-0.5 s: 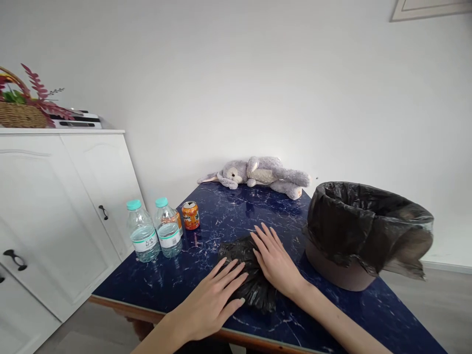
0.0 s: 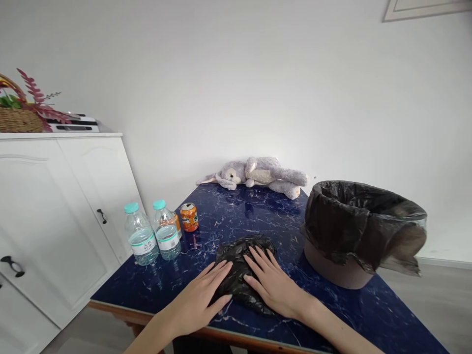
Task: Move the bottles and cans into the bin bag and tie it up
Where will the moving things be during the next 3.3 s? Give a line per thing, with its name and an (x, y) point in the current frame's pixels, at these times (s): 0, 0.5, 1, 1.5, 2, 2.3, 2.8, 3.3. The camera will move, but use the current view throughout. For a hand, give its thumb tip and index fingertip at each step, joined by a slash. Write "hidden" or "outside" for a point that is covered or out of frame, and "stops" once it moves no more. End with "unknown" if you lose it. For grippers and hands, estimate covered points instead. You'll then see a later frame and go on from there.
folded black plastic bag: (245, 270) (246, 269) (247, 257) (249, 259) (244, 256) (263, 235) (286, 221) (292, 218)
left hand: (228, 297)/(237, 265) (223, 275)/(232, 266) (257, 285)/(259, 253) (247, 282)/(251, 253) (213, 276)/(217, 253) (212, 277)/(215, 256) (212, 277)/(214, 260) (212, 276)/(214, 260)
right hand: (247, 280)/(243, 255) (269, 286)/(266, 299) (263, 239)/(260, 244) (247, 277)/(252, 254) (220, 306)/(234, 272) (246, 258)/(256, 242) (265, 235)/(274, 223) (272, 230)/(284, 224)

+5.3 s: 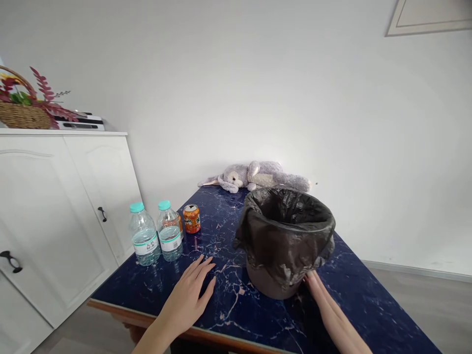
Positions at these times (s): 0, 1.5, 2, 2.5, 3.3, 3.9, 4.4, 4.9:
right hand: (306, 291)/(306, 266) (311, 288)/(306, 281) (307, 288)/(302, 286) stops

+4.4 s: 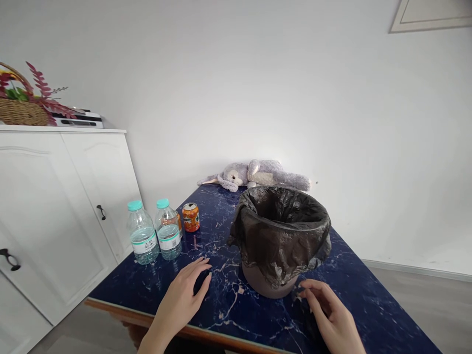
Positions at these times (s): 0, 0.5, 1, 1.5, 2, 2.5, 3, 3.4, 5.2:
clear bottle with teal cap: (168, 231) (168, 231) (168, 231) (168, 231) (168, 231) (171, 234) (229, 177) (264, 208) hidden
clear bottle with teal cap: (142, 234) (142, 234) (142, 234) (142, 234) (142, 234) (142, 234) (142, 234) (142, 234) (253, 187)
left hand: (211, 277)/(214, 267) (211, 276)/(214, 267) (210, 277)/(214, 267) (210, 276)/(213, 267) (179, 246)/(182, 234) (178, 212)/(176, 200) (221, 195)/(219, 156) (273, 205)/(274, 182) (241, 193)/(272, 156)

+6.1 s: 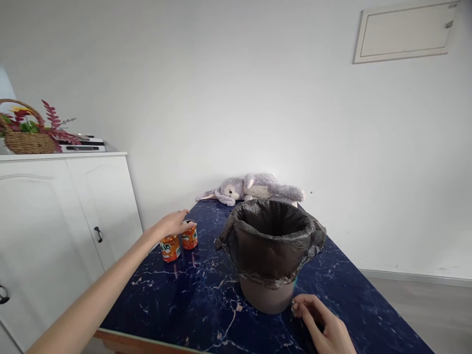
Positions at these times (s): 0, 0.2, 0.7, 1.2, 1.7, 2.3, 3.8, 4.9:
orange soda can: (190, 237) (190, 236) (221, 224) (222, 206) (225, 185) (275, 230) hidden hidden
left hand: (197, 224)/(191, 214) (195, 228)/(192, 219) (212, 219)/(207, 212) unknown
right hand: (297, 305)/(293, 308) (296, 304)/(292, 308) (299, 305)/(294, 308) (298, 306)/(293, 311) (299, 300)/(294, 307) (298, 302)/(293, 306) (298, 301)/(293, 307) (313, 216)/(314, 215)

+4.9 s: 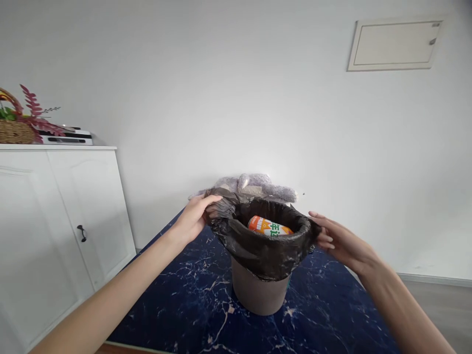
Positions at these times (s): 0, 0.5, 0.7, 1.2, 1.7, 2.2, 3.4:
black bin liner: (263, 244) (268, 220) (267, 217) (264, 243) (264, 245) (267, 214) (262, 209)
left hand: (226, 199)/(224, 198) (211, 177)/(208, 172) (189, 185)/(188, 185) (178, 236)/(176, 225) (227, 260)/(231, 243) (224, 177)/(229, 187) (287, 199)/(274, 197)
right hand: (309, 217)/(309, 216) (327, 199)/(335, 187) (342, 215)/(352, 204) (351, 264)/(345, 262) (306, 271)/(291, 252) (323, 186)/(320, 198) (262, 217)/(262, 182)

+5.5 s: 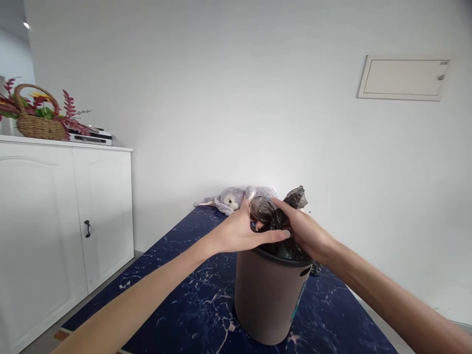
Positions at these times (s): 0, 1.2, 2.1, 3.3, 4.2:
black bin liner: (280, 225) (286, 234) (287, 233) (295, 238) (283, 227)
left hand: (288, 234)/(272, 211) (285, 212)/(261, 232) (289, 200)/(293, 216) (288, 238)/(292, 223) (268, 186)/(265, 186)

